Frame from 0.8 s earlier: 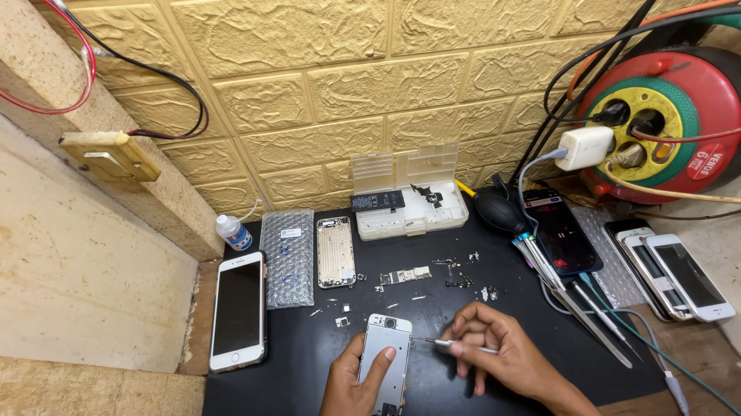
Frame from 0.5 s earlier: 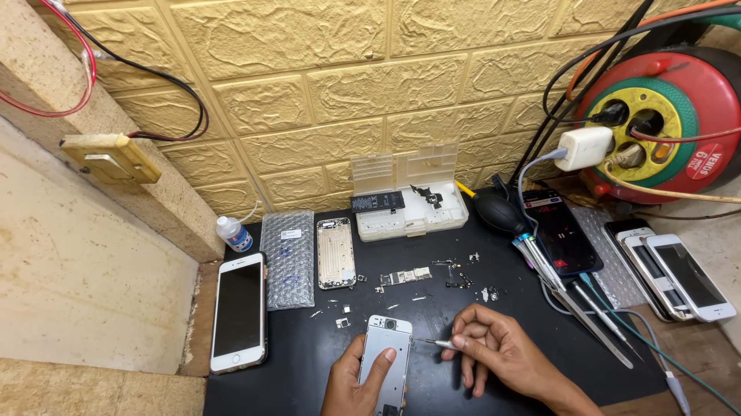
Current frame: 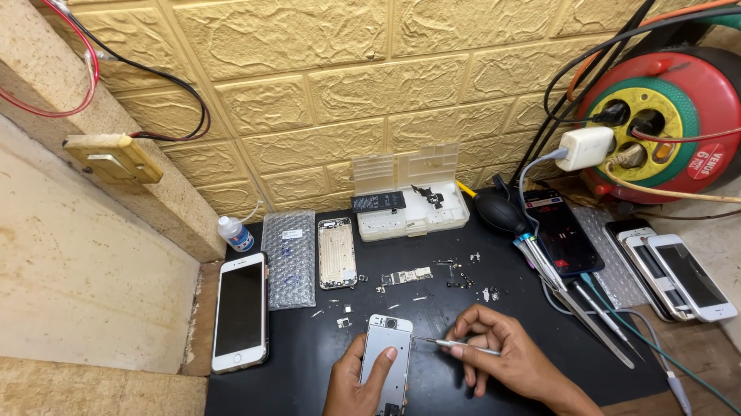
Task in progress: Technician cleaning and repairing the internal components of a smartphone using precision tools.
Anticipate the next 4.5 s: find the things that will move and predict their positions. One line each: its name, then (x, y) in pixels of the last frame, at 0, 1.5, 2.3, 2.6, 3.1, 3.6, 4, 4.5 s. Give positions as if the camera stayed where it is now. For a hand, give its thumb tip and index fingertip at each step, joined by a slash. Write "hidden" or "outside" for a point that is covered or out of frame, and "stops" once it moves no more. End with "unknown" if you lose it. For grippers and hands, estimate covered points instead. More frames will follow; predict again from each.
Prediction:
white phone screen assembly with metal backplate: (387, 365) (376, 364) (365, 361) stops
silver precision screwdriver: (460, 346) (460, 349) (437, 387) (436, 393) (436, 394) (437, 393) (439, 392) (442, 388)
left hand: (392, 347)/(397, 337) (378, 341)/(386, 333) (363, 336)/(373, 329) stops
right hand: (449, 348)/(455, 342) (447, 346)/(438, 338) (428, 387)/(422, 386) (426, 396)/(422, 393) stops

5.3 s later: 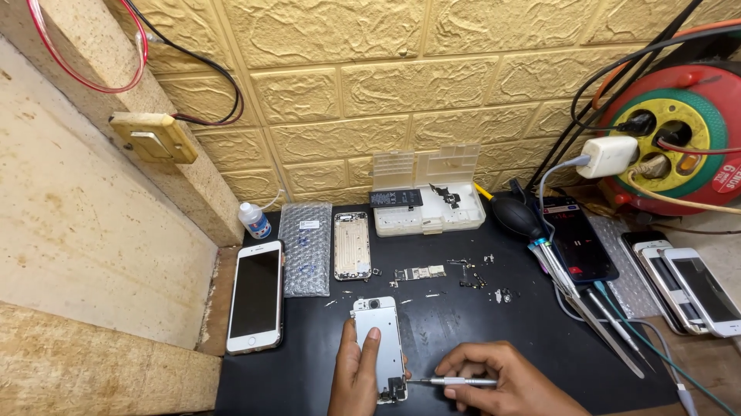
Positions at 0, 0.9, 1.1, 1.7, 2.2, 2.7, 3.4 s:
white phone screen assembly with metal backplate: (381, 349) (400, 338) (404, 337) (405, 339) (405, 341) (404, 341) (386, 342)
silver precision screwdriver: (454, 380) (476, 362) (478, 363) (479, 359) (480, 361) (480, 360) (478, 339)
left hand: (376, 328)/(384, 319) (354, 311)/(398, 292) (351, 310)/(405, 291) (345, 310)/(409, 292) (345, 309)/(410, 295) (345, 310)/(410, 296) (326, 321)/(378, 294)
right hand: (442, 393)/(437, 381) (466, 370)/(463, 354) (468, 359)/(463, 353) (472, 372)/(463, 350) (472, 374)/(464, 350) (472, 371)/(467, 355) (473, 334)/(455, 335)

